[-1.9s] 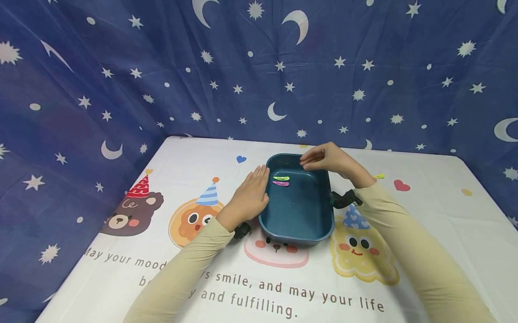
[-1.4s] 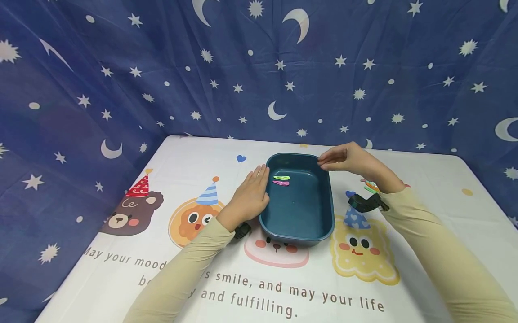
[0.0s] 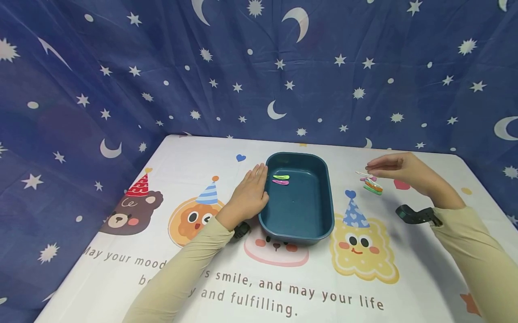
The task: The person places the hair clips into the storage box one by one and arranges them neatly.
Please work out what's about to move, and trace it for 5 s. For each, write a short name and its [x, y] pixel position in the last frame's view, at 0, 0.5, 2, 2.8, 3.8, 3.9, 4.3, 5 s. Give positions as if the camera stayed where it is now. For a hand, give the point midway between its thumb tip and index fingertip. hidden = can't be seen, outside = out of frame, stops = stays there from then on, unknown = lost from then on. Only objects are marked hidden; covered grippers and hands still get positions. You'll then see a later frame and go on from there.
right hand: [369, 171] [382, 173] [382, 183] [377, 187] stops

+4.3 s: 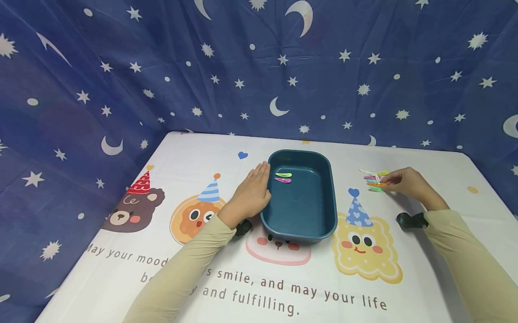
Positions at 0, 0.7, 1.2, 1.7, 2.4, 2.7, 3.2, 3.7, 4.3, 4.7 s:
orange hair clip: [376, 185] [379, 185] [380, 185] [385, 181] [377, 173] [373, 171] [360, 169] [340, 166] [312, 166] [299, 166]
right hand: [382, 187] [384, 187] [385, 187] [387, 183] [382, 176] [379, 174] [367, 171] [346, 169] [319, 169] [306, 168]

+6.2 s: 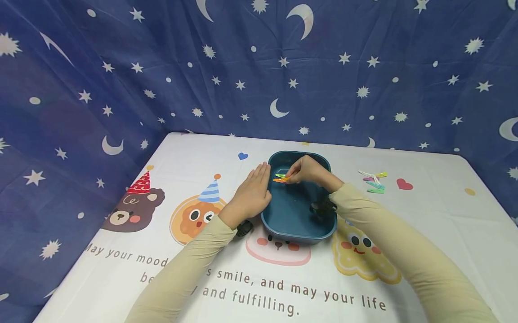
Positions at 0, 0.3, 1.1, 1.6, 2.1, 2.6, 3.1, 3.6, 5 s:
right hand: [287, 180] [286, 183] [287, 186] [287, 187] [289, 187] [290, 187] [290, 186] [290, 181] [308, 158]

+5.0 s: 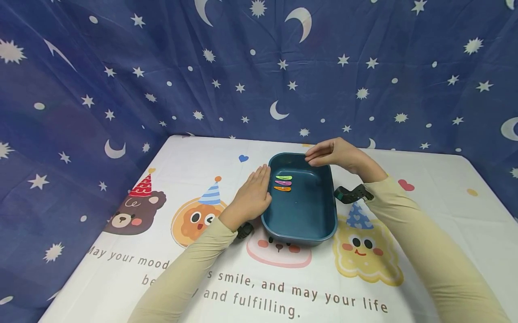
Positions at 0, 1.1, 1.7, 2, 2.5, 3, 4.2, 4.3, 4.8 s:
right hand: [308, 160] [346, 160] [364, 167] [370, 171] [381, 175] [383, 180] [379, 187] stops

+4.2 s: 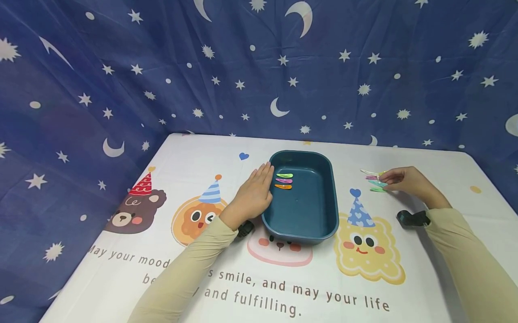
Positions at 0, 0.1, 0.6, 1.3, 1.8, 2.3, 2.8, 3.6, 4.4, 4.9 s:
light blue hair clip: [378, 183] [378, 183] [378, 183] [378, 183] [379, 183] [381, 183] [381, 180] [375, 169] [361, 162] [339, 162]
right hand: [381, 184] [381, 185] [380, 185] [380, 185] [382, 185] [385, 185] [386, 181] [382, 172] [365, 166] [345, 164]

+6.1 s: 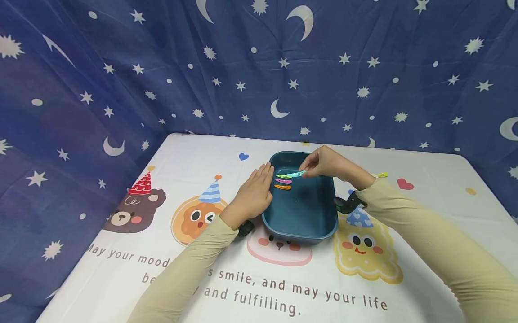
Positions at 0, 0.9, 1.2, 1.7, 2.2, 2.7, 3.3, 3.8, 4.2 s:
light blue hair clip: [295, 174] [282, 181] [282, 184] [281, 191] stops
right hand: [302, 175] [287, 182] [286, 185] [286, 191] [287, 192] [288, 193] [289, 194] [288, 189] [288, 185]

